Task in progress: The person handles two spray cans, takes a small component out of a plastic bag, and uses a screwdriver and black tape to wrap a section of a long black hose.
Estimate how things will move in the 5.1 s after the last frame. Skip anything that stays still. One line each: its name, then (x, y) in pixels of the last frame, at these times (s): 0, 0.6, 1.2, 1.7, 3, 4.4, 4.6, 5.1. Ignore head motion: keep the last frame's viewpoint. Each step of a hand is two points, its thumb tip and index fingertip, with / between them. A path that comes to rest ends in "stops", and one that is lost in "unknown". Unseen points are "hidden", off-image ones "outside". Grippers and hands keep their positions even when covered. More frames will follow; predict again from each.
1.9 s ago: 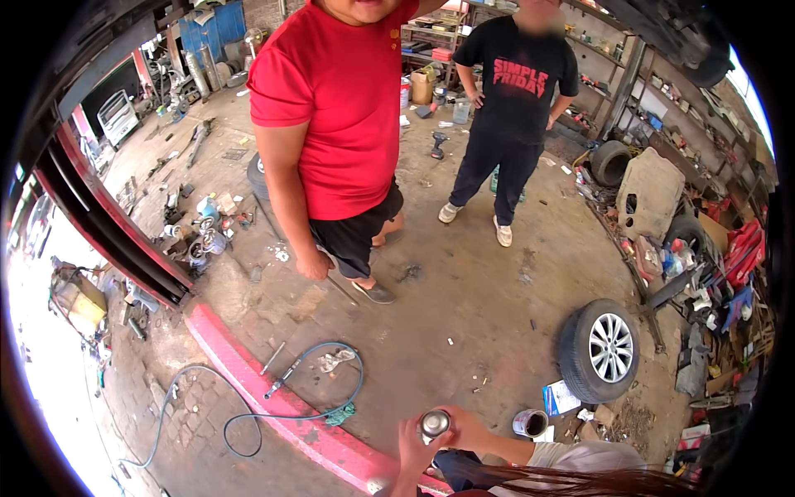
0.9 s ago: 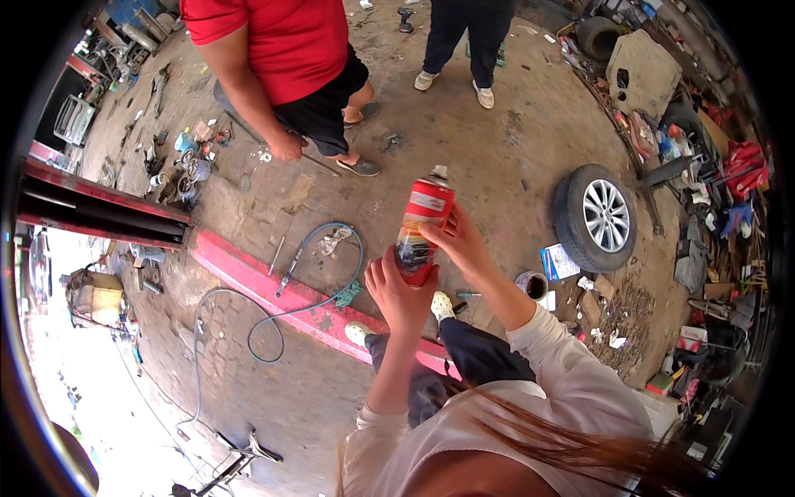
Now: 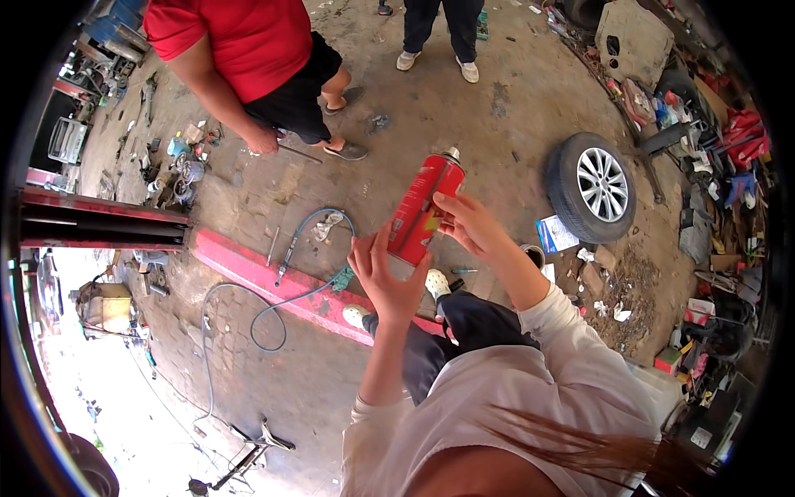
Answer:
red spray can: (425, 209) (442, 214) (553, 187) (490, 292) (557, 242) (608, 75) (596, 43) (590, 20)
left hand: (423, 255)/(391, 224) (439, 261)/(411, 232) (396, 305)/(394, 305) (413, 323)/(404, 323) (549, 238)/(551, 226) (592, 65)/(591, 67) (585, 42)/(581, 42) (589, 24)/(586, 22)
right hand: (439, 192)/(427, 194) (443, 211)/(438, 194) (552, 182)/(557, 176) (482, 291)/(496, 284) (548, 233)/(551, 240) (608, 74)/(617, 81) (597, 42)/(604, 49) (591, 17)/(594, 20)

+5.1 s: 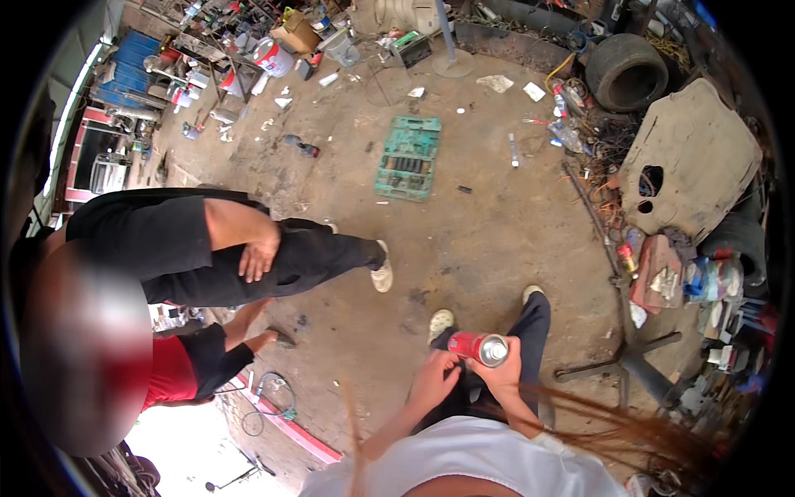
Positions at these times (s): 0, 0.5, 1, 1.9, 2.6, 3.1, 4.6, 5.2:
red spray can: (477, 348) (578, 311) (542, 322) (485, 369) (480, 358) (487, 355) (612, 208) (542, 73)
left hand: (458, 368)/(453, 362) (556, 356)/(549, 341) (559, 340)/(522, 312) (500, 384)/(461, 372) (500, 376)/(454, 364) (512, 372)/(469, 350) (596, 242)/(588, 219) (544, 90)/(527, 65)
right hand: (467, 360)/(494, 342) (574, 322)/(591, 296) (532, 340)/(541, 304) (487, 376)/(480, 349) (477, 365)/(476, 333) (480, 374)/(489, 334) (609, 213)/(613, 199) (529, 74)/(542, 74)

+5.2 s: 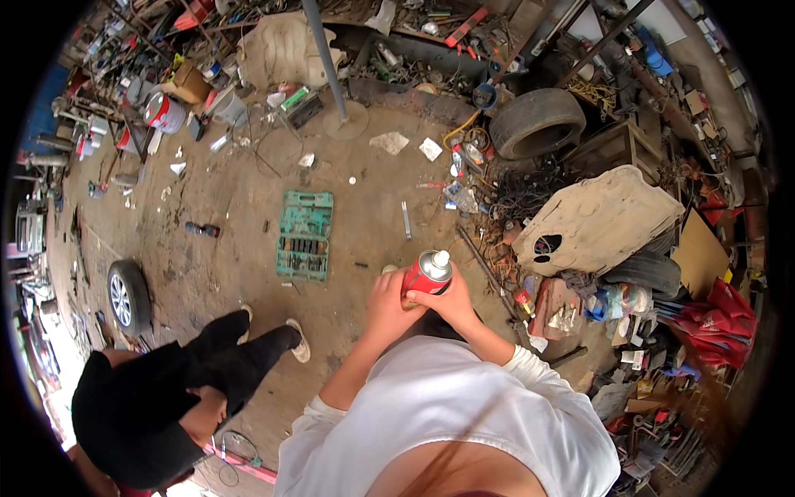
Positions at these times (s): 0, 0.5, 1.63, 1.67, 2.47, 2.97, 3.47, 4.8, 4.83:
red spray can: (426, 277) (397, 141) (370, 16) (366, 16) (329, 24) (341, 17) (357, 23) (427, 272) (427, 277)
left hand: (425, 301)/(411, 270) (407, 167)/(383, 144) (389, 26)/(371, 20) (384, 26)/(367, 21) (345, 24)/(322, 25) (362, 14)/(341, 18) (374, 21)/(351, 22) (431, 250)/(428, 281) (431, 256)/(428, 287)
right hand: (410, 294)/(428, 264) (386, 157)/(398, 137) (381, 21)/(386, 9) (380, 19)/(384, 8) outside outside outside (437, 263)/(411, 291) (438, 270)/(412, 299)

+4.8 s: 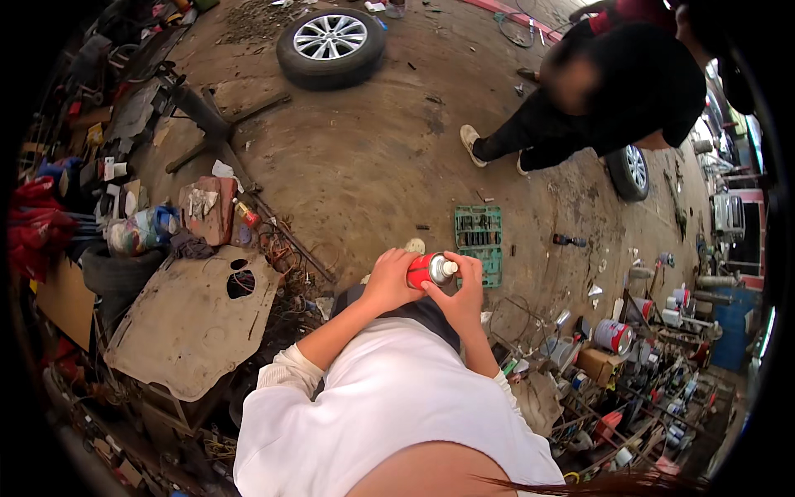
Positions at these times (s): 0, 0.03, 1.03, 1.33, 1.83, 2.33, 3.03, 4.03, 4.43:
red spray can: (429, 271) (428, 266) (323, 47) (269, 10) outside outside outside (160, 18) (154, 20)
left hand: (422, 289)/(420, 258) (422, 283)/(418, 252) (329, 61)/(313, 51) (269, 23)/(260, 14) outside outside outside (161, 14)/(156, 21) (158, 15)/(151, 24)
right hand: (427, 284)/(450, 255) (425, 277)/(448, 247) (317, 47)/(324, 40) (261, 11)/(271, 4) outside outside outside (194, 32)/(198, 29) (180, 16)/(186, 15)

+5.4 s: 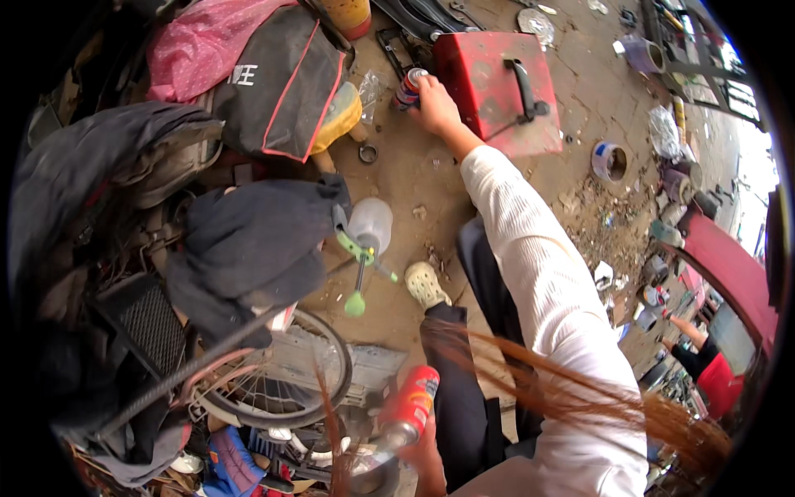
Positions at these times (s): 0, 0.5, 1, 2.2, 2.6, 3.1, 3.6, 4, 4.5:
red spray can: (409, 408) (473, 364) (702, 396) hidden hidden hidden hidden hidden hidden
blue and red spray can: (410, 89) (403, 177) (745, 205) hidden hidden hidden hidden hidden hidden
left hand: (430, 421)/(393, 412) (488, 390)/(440, 379) (630, 408)/(635, 367) unknown
right hand: (414, 110)/(417, 80) (414, 194)/(415, 163) (739, 240)/(752, 226) unknown

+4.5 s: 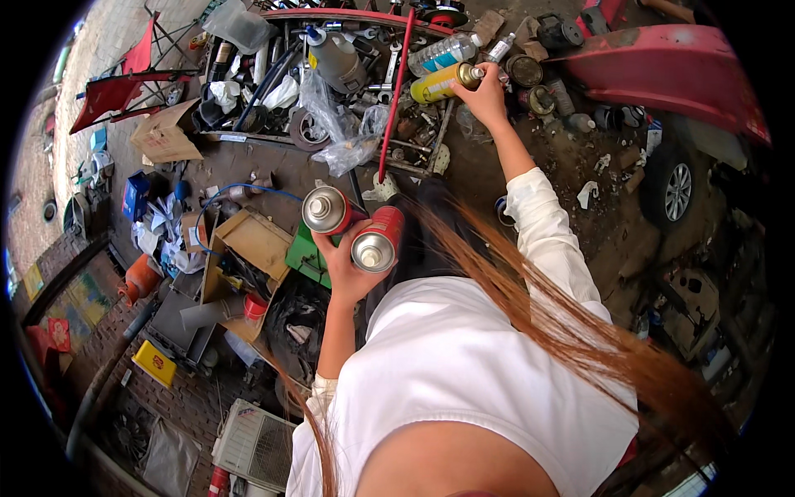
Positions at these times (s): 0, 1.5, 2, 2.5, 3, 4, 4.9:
red spray can: (378, 241) (437, 142) (421, 142) (415, 145) (415, 145) (415, 145) hidden
blue and red spray can: (329, 211) (436, 107) stops
clear plastic bag: (340, 130) (340, 130) (340, 130) (339, 129) (317, 122) (274, 216) (340, 166)
left hand: (389, 257)/(368, 224) (424, 161)/(423, 131) (346, 164)/(340, 157) (352, 170)/(339, 153) (312, 155)/(310, 151) (280, 233)/(283, 223) (251, 219)/(248, 208)
right hand: (453, 82)/(481, 68) (469, 118)/(475, 107) (457, 120)/(459, 115) (447, 145)/(464, 136) (472, 146)/(487, 135) (336, 211)/(331, 195) (397, 128)/(387, 121)

